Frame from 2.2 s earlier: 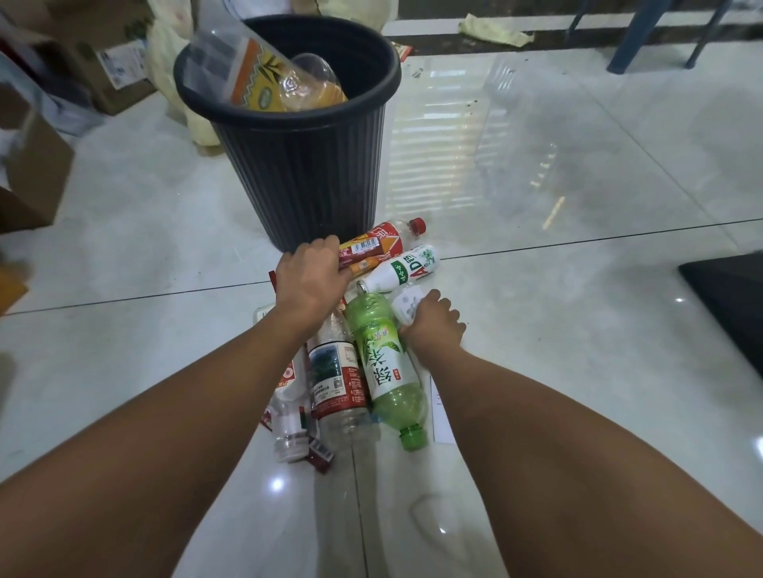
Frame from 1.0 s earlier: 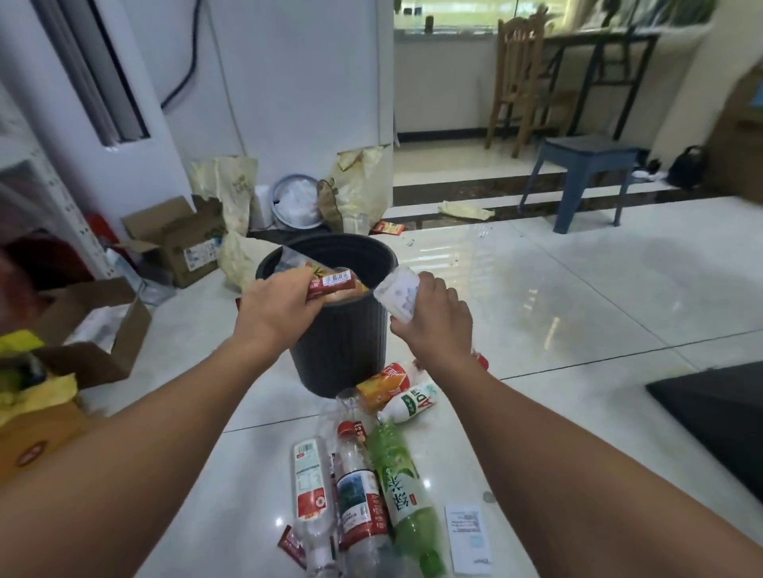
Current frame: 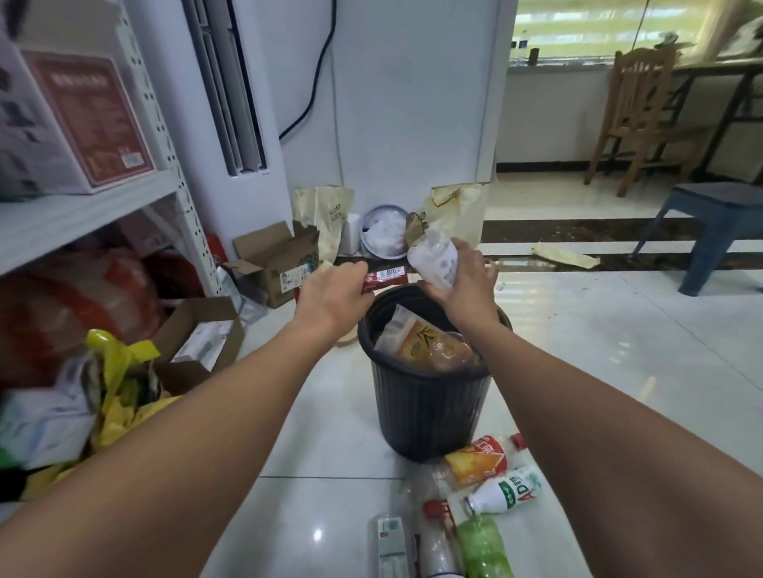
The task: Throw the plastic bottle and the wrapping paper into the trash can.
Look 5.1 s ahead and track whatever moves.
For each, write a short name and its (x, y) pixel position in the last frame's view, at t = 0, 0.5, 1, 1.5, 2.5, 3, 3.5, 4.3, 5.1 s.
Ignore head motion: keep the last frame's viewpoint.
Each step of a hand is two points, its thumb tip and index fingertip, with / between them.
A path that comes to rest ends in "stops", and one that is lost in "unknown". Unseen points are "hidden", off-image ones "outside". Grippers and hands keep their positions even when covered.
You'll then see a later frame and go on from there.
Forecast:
red stick sachet: (355, 284) (356, 297) (369, 302) (398, 295) hidden hidden hidden hidden hidden
clear bottle with white label and red cap: (446, 267) (448, 304) (441, 313) stops
green tea bottle: (484, 555) (484, 555) (484, 555) (484, 555) (484, 555) (484, 555) (484, 555) (484, 555) outside
left hand: (368, 284)/(361, 277) (369, 295)/(361, 292) (382, 299)/(374, 295) (412, 295)/(405, 286) (447, 324)/(441, 306) (485, 409)/(479, 376) (511, 513)/(502, 476) outside outside
right hand: (422, 280)/(452, 239) (419, 315)/(465, 273) (437, 300)/(446, 277) (459, 296)/(461, 271) (474, 334)/(485, 303) (524, 410)/(530, 365) (549, 506)/(556, 458) outside/(568, 532) (566, 576)/(566, 527)

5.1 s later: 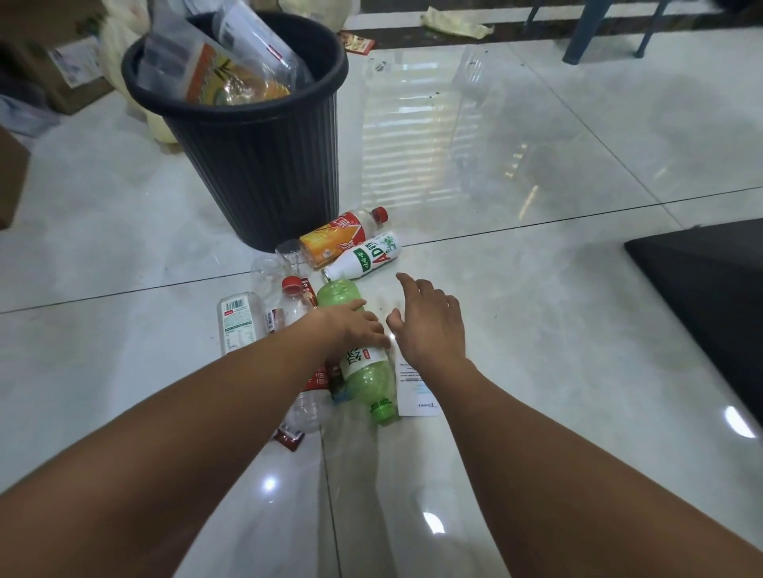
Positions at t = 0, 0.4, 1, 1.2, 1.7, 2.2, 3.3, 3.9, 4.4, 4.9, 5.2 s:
green tea bottle: (360, 349) (356, 325) (294, 268) (302, 257) (326, 263) (322, 267) (306, 199) (240, 28) (203, 19) (261, 80) (264, 70)
white paper slip: (416, 389) (416, 389) (416, 389) (416, 389) (404, 378) (390, 360) (391, 232) (332, 13) outside outside (320, 8)
left hand: (339, 352)/(394, 339) (342, 339)/(389, 310) (310, 303)/(302, 246) (318, 290)/(302, 239) (337, 298)/(325, 246) (331, 300)/(317, 249) (314, 232)/(296, 161) (245, 30)/outside (183, 2)/outside (247, 52)/outside (266, 30)/outside
right hand: (399, 302)/(404, 266) (412, 297)/(419, 263) (416, 322)/(429, 290) (400, 351)/(421, 320) (401, 382)/(419, 346) (397, 371)/(408, 346) (398, 237)/(405, 219) (344, 29)/(355, 6) outside outside (332, 11)/outside

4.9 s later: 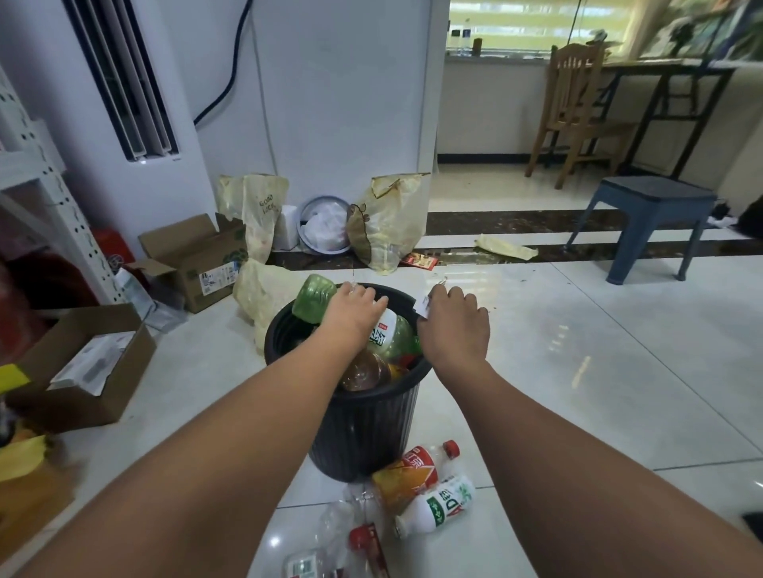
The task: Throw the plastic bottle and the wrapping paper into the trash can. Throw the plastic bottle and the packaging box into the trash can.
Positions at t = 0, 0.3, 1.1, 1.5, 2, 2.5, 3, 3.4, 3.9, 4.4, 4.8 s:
green tea bottle: (358, 323) (363, 320) (347, 318) (341, 313) (356, 319) stops
white paper slip: (423, 305) (425, 314) (364, 304) (357, 301) stops
clear square bottle with white and red label: (304, 566) (304, 566) (304, 566) (304, 566) (304, 566) (304, 566) (304, 566) (304, 566) (304, 566) outside (324, 562)
left hand: (360, 331)/(388, 285) (379, 322)/(387, 276) (333, 298)/(334, 287) (331, 292)/(332, 273) (346, 317)/(350, 284) (378, 389)/(387, 352) (376, 516)/(389, 474) outside/(342, 527) outside/(299, 547) outside/(277, 548) outside/(286, 552)
right hand: (428, 310)/(436, 293) (436, 322)/(438, 304) (377, 337)/(386, 322) (338, 323)/(369, 307) (375, 335)/(387, 296) (406, 412)/(420, 362) (422, 517)/(422, 464) (390, 553)/(400, 509) (361, 556)/(372, 505) (369, 566)/(375, 524) (372, 568)/(382, 531)

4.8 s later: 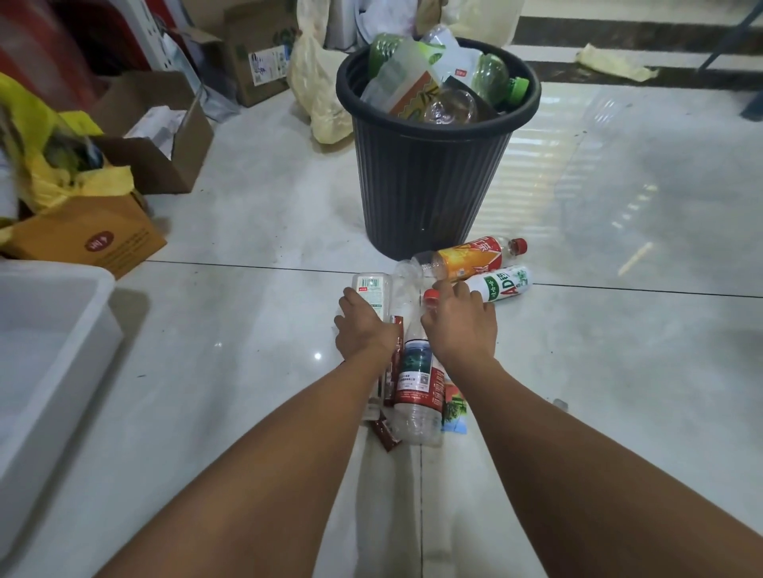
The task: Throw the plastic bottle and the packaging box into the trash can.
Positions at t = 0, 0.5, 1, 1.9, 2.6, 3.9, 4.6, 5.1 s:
clear square bottle with white and red label: (371, 337) (364, 307) (346, 305) (343, 311) (351, 266) (348, 41) (320, 29) (332, 18)
water bottle with red label and red cap: (420, 372) (420, 372) (424, 364) (432, 351) (464, 297) outside (437, 43) (427, 54)
left hand: (399, 319)/(351, 292) (390, 310)/(369, 249) (362, 322)/(374, 259) (362, 316)/(365, 256) (386, 279)/(384, 203) (378, 11)/outside (341, 15)/outside (347, 10)/outside
right hand: (430, 306)/(441, 283) (427, 325)/(455, 301) (407, 348)/(453, 319) (413, 362)/(453, 315) (443, 307)/(491, 282) outside (408, 22)/outside (402, 56)/(452, 13)

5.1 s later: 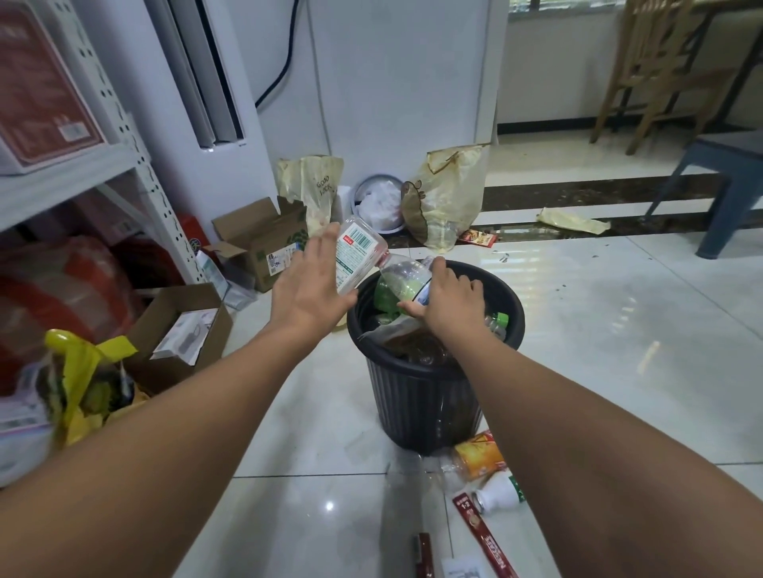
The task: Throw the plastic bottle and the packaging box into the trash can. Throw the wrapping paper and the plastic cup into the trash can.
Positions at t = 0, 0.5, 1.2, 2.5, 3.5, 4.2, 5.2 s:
clear square bottle with white and red label: (340, 269) (351, 274) (416, 317) (424, 328) stops
water bottle with red label and red cap: (420, 288) (432, 300) (448, 288) stops
left hand: (354, 289)/(336, 222) (367, 293)/(360, 213) (430, 337)/(463, 277) (454, 342)/(467, 294) (457, 363)/(453, 324) (462, 476)/(460, 430) outside
right hand: (400, 299)/(436, 262) (437, 268)/(455, 254) (521, 221)/(527, 216) (492, 265)/(497, 255) (502, 344)/(505, 305) (504, 466)/(502, 417) (441, 530)/(441, 480)

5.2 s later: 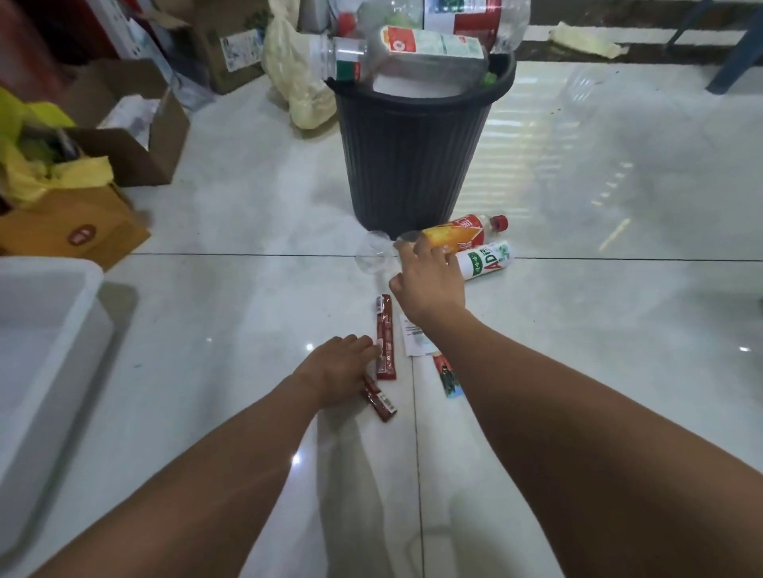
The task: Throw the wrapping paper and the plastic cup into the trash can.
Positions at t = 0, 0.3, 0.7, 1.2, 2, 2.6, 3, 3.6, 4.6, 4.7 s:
red stick sachet: (364, 385) (359, 391) (353, 379) (327, 284) (304, 278) (337, 200) (390, 63) outside outside outside
red stick sachet: (385, 337) (385, 337) (385, 337) (385, 337) (383, 340) (427, 252) (496, 171) (501, 63) (515, 50) (510, 53)
left hand: (366, 370)/(381, 348) (356, 374)/(366, 362) (361, 379)/(362, 365) (328, 285)/(325, 290) (304, 283)/(300, 289) (335, 206)/(330, 213) (381, 85)/(368, 97) outside (429, 39)/outside (428, 41)/(424, 4)
right hand: (399, 272)/(403, 238) (382, 287)/(383, 250) (389, 293)/(388, 259) (393, 315)/(403, 294) (373, 340)/(373, 314) (406, 231)/(416, 231) (488, 126)/(501, 132) outside outside outside

